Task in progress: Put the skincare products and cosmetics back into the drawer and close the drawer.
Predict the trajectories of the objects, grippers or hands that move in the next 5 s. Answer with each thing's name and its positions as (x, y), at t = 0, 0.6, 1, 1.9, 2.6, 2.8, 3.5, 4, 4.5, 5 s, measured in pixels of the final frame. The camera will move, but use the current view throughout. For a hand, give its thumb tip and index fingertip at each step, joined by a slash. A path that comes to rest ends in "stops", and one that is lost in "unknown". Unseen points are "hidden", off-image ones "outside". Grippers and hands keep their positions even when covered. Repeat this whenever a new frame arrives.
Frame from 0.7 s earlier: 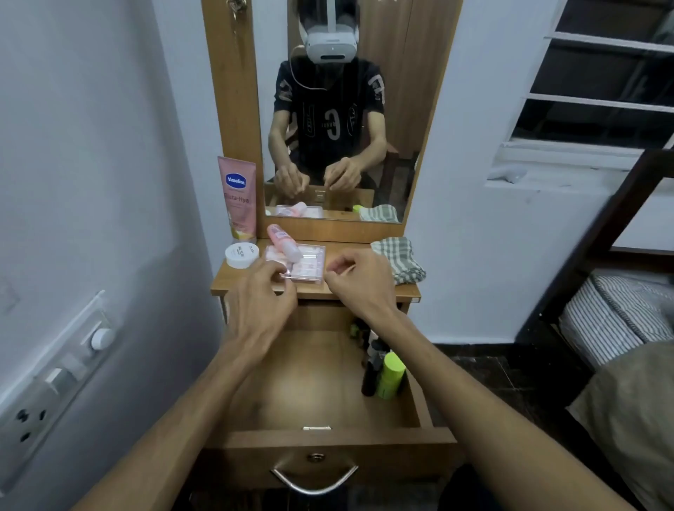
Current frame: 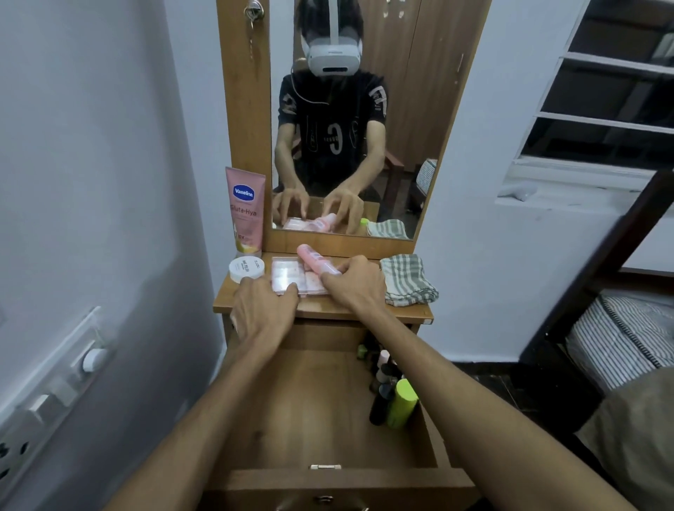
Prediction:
small pink bottle: (317, 261) (341, 274) (355, 281) (372, 333) (294, 362) (278, 370) (268, 380) (275, 379) stops
clear plastic case with pink contents: (298, 276) (322, 296) (305, 355) (332, 376) (322, 380) stops
small round white jar: (246, 269) (246, 269) (246, 269) (246, 269) (246, 269) (246, 269) (246, 269) (249, 266) (248, 272) (276, 371)
pink Vaseline tube: (246, 212) (246, 212) (246, 212) (246, 212) (246, 212) (246, 212) (246, 212) (244, 210) (264, 211) (317, 297)
left hand: (294, 282)/(281, 290) (294, 292)/(283, 288) (264, 351)/(270, 338) (311, 387)/(305, 375) (256, 351)/(266, 333) (252, 358)/(266, 344) (246, 336)/(252, 330) (271, 273)/(237, 256) (266, 276)/(236, 266) (289, 386)/(278, 347)
right hand: (321, 271)/(335, 283) (348, 284)/(355, 299) (362, 291)/(378, 319) (382, 340)/(399, 359) (286, 358)/(312, 368) (278, 363)/(292, 363) (269, 349)/(296, 357) (248, 212)/(269, 216) (267, 209)/(277, 213) (323, 284)/(334, 285)

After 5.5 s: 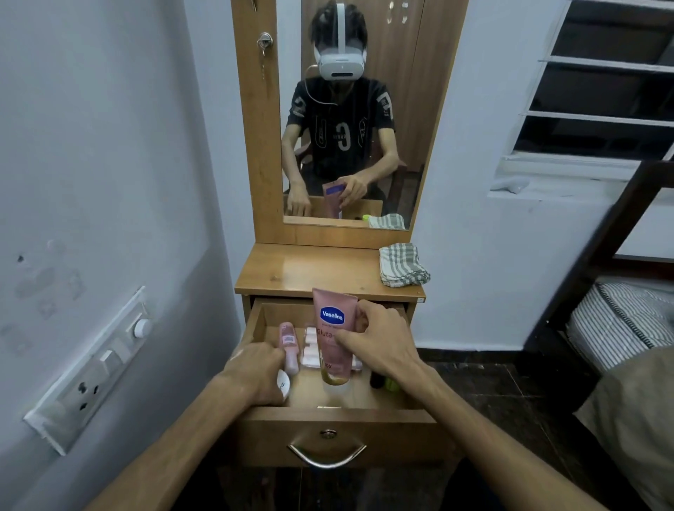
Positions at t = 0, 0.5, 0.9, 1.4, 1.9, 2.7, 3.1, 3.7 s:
small round white jar: (279, 385) (268, 391) (266, 391) (266, 391) (266, 391) (266, 391) (266, 391) hidden
pink Vaseline tube: (335, 336) (336, 349) (333, 395) (322, 397) (326, 398) (326, 398) (326, 398) hidden
wooden drawer with metal handle: (327, 433) (327, 433) (327, 433) (327, 433) (327, 433) (327, 425) (330, 382) (330, 320)
left hand: (286, 385)/(285, 364) (294, 364)/(292, 347) (281, 349)/(290, 364) (293, 371)/(293, 373) (290, 377)/(293, 382) (256, 393)/(220, 386) (282, 359)/(266, 323) (301, 318)/(294, 285)
right hand: (333, 332)/(345, 316) (334, 337)/(342, 331) (331, 379)/(331, 382) (327, 378)/(310, 374) (364, 371)/(356, 372) (389, 408)/(399, 403) (374, 377)/(372, 351) (358, 332)/(354, 289)

